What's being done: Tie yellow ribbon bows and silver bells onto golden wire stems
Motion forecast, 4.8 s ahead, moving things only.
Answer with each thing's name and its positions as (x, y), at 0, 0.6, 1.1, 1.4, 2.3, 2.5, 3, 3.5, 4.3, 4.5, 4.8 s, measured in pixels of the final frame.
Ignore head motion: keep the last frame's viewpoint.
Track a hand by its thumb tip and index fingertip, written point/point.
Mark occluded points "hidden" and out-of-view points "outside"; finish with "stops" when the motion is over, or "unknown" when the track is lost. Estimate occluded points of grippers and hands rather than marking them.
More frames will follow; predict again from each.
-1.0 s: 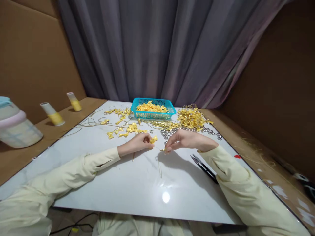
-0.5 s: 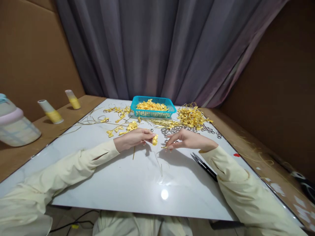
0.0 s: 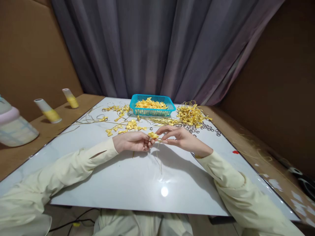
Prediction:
yellow ribbon bow: (153, 136) (153, 136) (157, 133) (154, 136) (158, 139) (159, 140) (161, 141) stops
golden wire loop: (160, 140) (165, 140) (159, 142) (158, 147) (157, 152) (160, 147) (163, 143) (164, 143) hidden hidden hidden
left hand: (151, 143)/(154, 139) (155, 133)/(154, 136) (157, 130)/(157, 134) (161, 137)/(155, 141) (154, 134)/(152, 140) (154, 131)/(152, 136) (160, 140)/(161, 141) (160, 140)/(160, 142) (164, 143)/(161, 145) stops
right hand: (163, 142)/(161, 145) (168, 141)/(168, 145) (162, 143)/(161, 145) (161, 148)/(160, 151) (159, 153)/(159, 157) (163, 149)/(163, 154) (165, 143)/(165, 148) (167, 140)/(167, 144) (166, 143)/(165, 148) stops

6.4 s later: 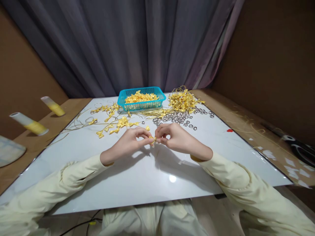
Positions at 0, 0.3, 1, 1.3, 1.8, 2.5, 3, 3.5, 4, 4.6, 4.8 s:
left hand: (155, 139)/(153, 143) (154, 140)/(153, 143) (153, 139)/(152, 142) (154, 138)/(152, 140) (152, 137)/(150, 137) (153, 139)/(152, 141) (155, 138)/(151, 139) (153, 132)/(149, 145) (156, 141)/(148, 146) (152, 140)/(148, 140) (151, 146)/(150, 141)
right hand: (160, 140)/(157, 144) (159, 140)/(157, 144) (157, 142)/(154, 136) (156, 139)/(154, 138) (156, 137)/(157, 137) (155, 138)/(156, 137) (154, 138)/(158, 132) (154, 137)/(158, 131) (154, 138)/(157, 132) (155, 141)/(157, 135) (155, 142)/(157, 136)

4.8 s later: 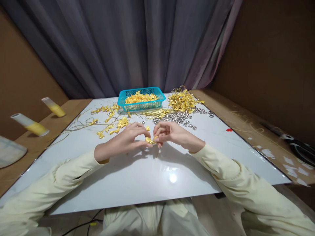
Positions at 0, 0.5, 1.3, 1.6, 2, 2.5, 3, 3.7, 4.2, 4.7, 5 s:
yellow ribbon bow: (150, 140) (150, 142) (151, 146) (151, 144) (150, 145) (150, 139) (145, 134) stops
left hand: (151, 145)/(150, 140) (151, 145)/(152, 144) (152, 144)/(152, 141) (153, 140)/(151, 140) (153, 143)/(152, 141) (150, 139)/(147, 133) (145, 134)/(141, 131) stops
right hand: (154, 141)/(156, 135) (154, 143)/(155, 137) (154, 142)/(153, 143) (153, 142)/(154, 139) (154, 143)/(155, 138) (161, 135)/(158, 131) (155, 143)/(159, 145) (151, 139)/(151, 138) (156, 154)/(159, 155) (144, 143)/(147, 138) (142, 144)/(147, 139)

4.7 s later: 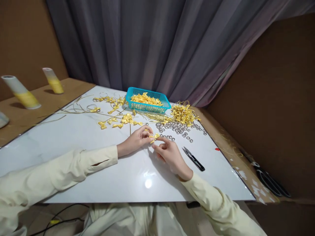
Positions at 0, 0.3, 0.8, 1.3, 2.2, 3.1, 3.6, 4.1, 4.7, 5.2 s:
yellow ribbon bow: (154, 138) (154, 137) (153, 136) (153, 133) (153, 137) (161, 148) (159, 145) (159, 148) stops
left hand: (155, 139)/(152, 134) (154, 137)/(151, 133) (154, 136)/(151, 131) (153, 134)/(151, 130) (155, 138)/(150, 134) (157, 152)/(160, 153) (156, 148)/(157, 147) (158, 151)/(156, 147) stops
right hand: (152, 144)/(153, 140) (152, 145)/(154, 141) (152, 144)/(154, 146) (151, 141)/(151, 140) (195, 152)/(197, 142) (182, 148)/(177, 142) (224, 154)/(221, 145) (222, 145)/(215, 148) (176, 146)/(168, 149) (164, 143)/(164, 148)

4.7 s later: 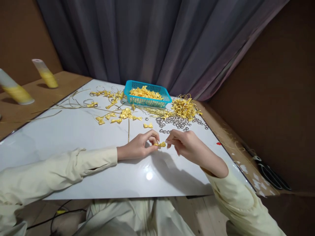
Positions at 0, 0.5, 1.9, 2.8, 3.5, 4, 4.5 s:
right hand: (177, 141)/(168, 145) (164, 138)/(164, 143) stops

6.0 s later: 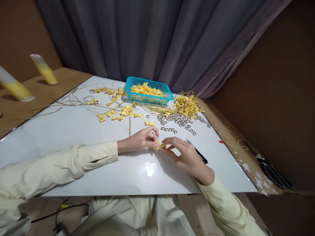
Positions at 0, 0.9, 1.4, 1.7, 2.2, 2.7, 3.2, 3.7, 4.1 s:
left hand: (161, 146)/(158, 138) (161, 148)/(158, 140) (161, 149)/(158, 141) (161, 148)/(158, 140) (162, 149)/(158, 140) (161, 149)/(158, 140) (160, 152)/(160, 146) (158, 151)/(160, 148) (158, 152)/(160, 149)
right hand: (166, 148)/(163, 148) (166, 150)/(163, 151) (168, 152)/(163, 152) (167, 151)/(162, 149) (166, 150)/(162, 150) (170, 146)/(168, 148) (167, 144)/(172, 144) (167, 144)/(168, 148) (167, 144)/(168, 149)

